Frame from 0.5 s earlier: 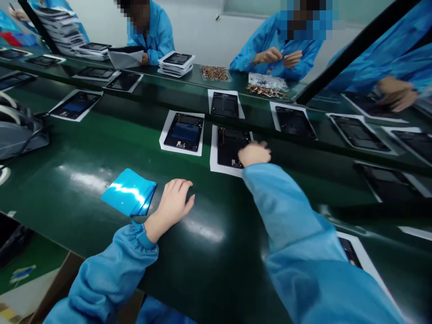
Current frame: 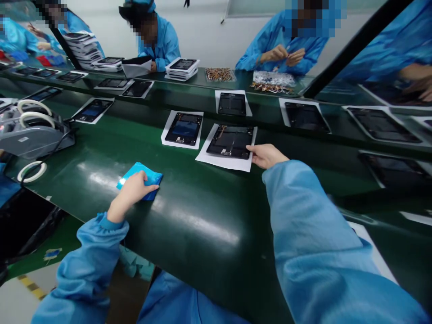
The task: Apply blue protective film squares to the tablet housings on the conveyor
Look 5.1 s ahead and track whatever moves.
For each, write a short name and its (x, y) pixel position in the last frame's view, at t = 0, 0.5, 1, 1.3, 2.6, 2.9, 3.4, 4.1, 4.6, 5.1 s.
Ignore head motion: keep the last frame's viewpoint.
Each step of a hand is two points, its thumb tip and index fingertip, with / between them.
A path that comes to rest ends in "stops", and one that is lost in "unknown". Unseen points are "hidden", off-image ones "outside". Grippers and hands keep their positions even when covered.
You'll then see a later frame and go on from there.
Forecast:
black tablet housing on white sheet: (235, 173) (234, 219) (234, 217) (234, 217) (234, 217) (237, 216) (227, 220) stops
blue protective film square: (139, 177) (143, 179) (121, 261) (109, 307) (202, 246) (252, 209) (234, 227) stops
left hand: (158, 184)/(146, 181) (154, 174)/(141, 181) (132, 280)/(120, 297) (114, 303)/(104, 318) (150, 266)/(153, 267) (206, 236)/(195, 238) (199, 248)/(192, 255) (199, 245)/(202, 237) stops

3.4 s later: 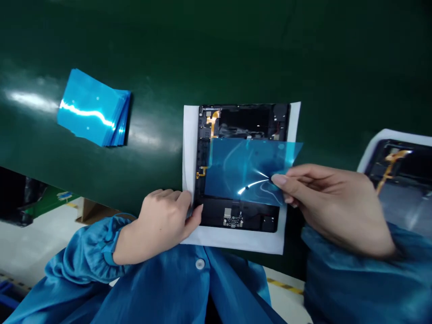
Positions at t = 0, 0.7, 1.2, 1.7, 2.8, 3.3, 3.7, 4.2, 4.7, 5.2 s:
black tablet housing on white sheet: (241, 167) (242, 163) (242, 163) (240, 163) (239, 167) (239, 168) (236, 166) (239, 164) (238, 168) (233, 172)
blue protective film square: (248, 170) (248, 177) (249, 176) (246, 176) (243, 175) (242, 173) (237, 173) (235, 172) (237, 169) (233, 167)
left hand: (195, 201)/(185, 209) (194, 199)/(199, 189) (195, 197)/(198, 188) (195, 198)/(198, 188) (193, 198)/(199, 191) (200, 183)/(203, 150) (194, 185)/(207, 153) (197, 183)/(211, 158) (227, 187)/(253, 166) (200, 195)/(204, 133)
right hand: (263, 179)/(275, 180) (263, 178)/(276, 187) (264, 179)/(275, 186) (261, 179)/(273, 187) (264, 178)/(269, 177) (268, 179)/(268, 171) (263, 177)/(266, 173) (265, 177)/(276, 159) (273, 169)/(263, 160) (216, 191)/(210, 163)

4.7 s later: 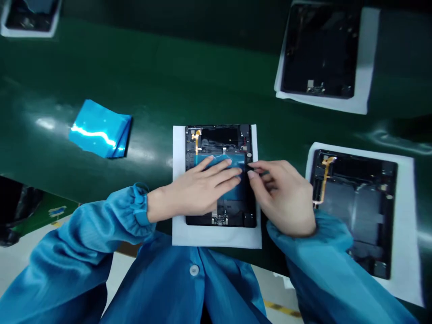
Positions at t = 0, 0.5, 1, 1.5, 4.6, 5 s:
black tablet housing on white sheet: (220, 176) (216, 180) (217, 179) (218, 178) (120, 19) (120, 19)
blue protective film square: (220, 176) (217, 177) (217, 179) (121, 18) stops
blue protective film square: hidden hidden hidden hidden (100, 247) (51, 278)
pale blue film backing sheet: hidden hidden hidden hidden (101, 245) (113, 218)
left hand: (213, 192)/(232, 173) (191, 201)/(191, 147) (190, 201)/(190, 147) (204, 123)/(200, 115) (98, 261)/(97, 268) (63, 275)/(64, 282)
right hand: (245, 174)/(239, 168) (203, 196)/(198, 172) (235, 197)/(229, 181) (246, 170)/(250, 157) (98, 269)/(115, 249) (96, 231)/(111, 224)

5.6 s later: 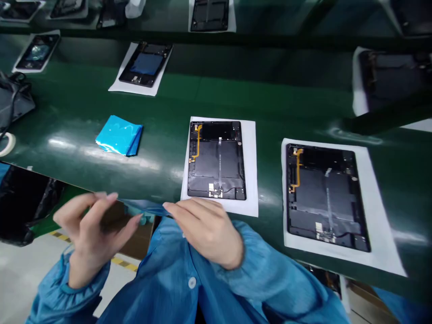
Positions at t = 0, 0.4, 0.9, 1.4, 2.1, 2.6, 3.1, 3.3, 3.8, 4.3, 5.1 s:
blue protective film square: (145, 208) (204, 177) (230, 167) (232, 172) (231, 171) (227, 169) (226, 170) (225, 170) (224, 170) (223, 169) (220, 166)
left hand: (136, 215)/(130, 195) (180, 165)/(181, 148) (191, 181)/(191, 175) (189, 184)/(193, 182) (192, 180)/(192, 174) (191, 183)/(191, 175) (191, 181)/(191, 175) (191, 180)/(191, 174) (189, 183)/(191, 178) (189, 182)/(190, 178) (214, 163)/(235, 164)
right hand: (172, 214)/(156, 213) (219, 167)/(221, 173) (232, 155)/(243, 165) (233, 155)/(242, 167) (232, 153)/(244, 167) (230, 155)/(242, 169) (229, 155)/(239, 166) (227, 155)/(239, 167) (228, 155)/(239, 167) (232, 157)/(237, 164) (249, 155)/(247, 157)

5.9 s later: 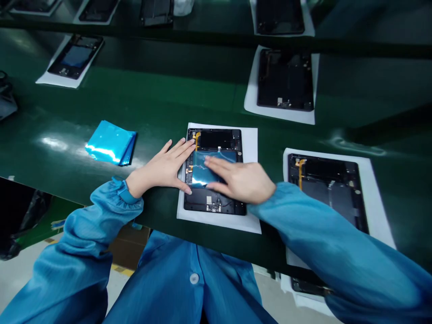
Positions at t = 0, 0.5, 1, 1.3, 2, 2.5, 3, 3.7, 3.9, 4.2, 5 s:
black tablet housing on white sheet: (215, 171) (215, 169) (214, 162) (217, 153) (178, 54) (157, 65) stops
black tablet housing on white sheet: (285, 79) (285, 79) (285, 79) (285, 79) (285, 79) (239, 66) (223, 128) (224, 172) stops
blue protective film square: (213, 169) (215, 169) (137, 76) stops
blue protective film square: hidden hidden hidden hidden hidden (112, 141) (110, 143) (138, 223) (121, 239) (21, 285) (144, 217)
pale blue film backing sheet: hidden hidden hidden hidden hidden hidden hidden (139, 209) (132, 222) (102, 225) hidden
left hand: (192, 192)/(196, 144) (190, 192)/(195, 145) (208, 129)/(210, 122) (208, 121)/(211, 124) (151, 115)/(154, 106) (121, 144)/(113, 142) (122, 144)/(113, 156) (138, 235)/(136, 245) (108, 242)/(107, 249) (22, 297)/(16, 310) (144, 183)/(134, 161)
right hand: (205, 186)/(203, 164) (232, 194)/(226, 178) (241, 179)/(237, 161) (249, 176)/(259, 153) (190, 61)/(197, 65) (239, 67)/(245, 67) (240, 135)/(249, 143) (128, 249)/(128, 230) (136, 237)/(133, 239) (103, 238)/(104, 237) unknown

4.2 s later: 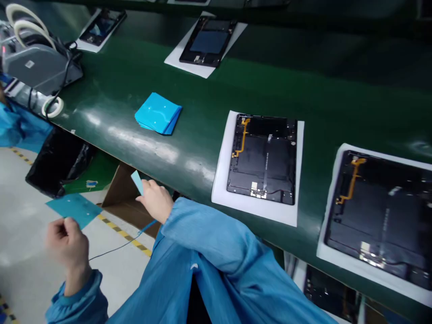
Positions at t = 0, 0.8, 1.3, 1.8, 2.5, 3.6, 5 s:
blue protective film square: (76, 210) (181, 179) (267, 153) (272, 158) (273, 166) (272, 166) (268, 165)
left hand: (76, 217)/(72, 225) (208, 131)/(191, 119) (228, 142)/(232, 128) (229, 179)/(229, 175) stops

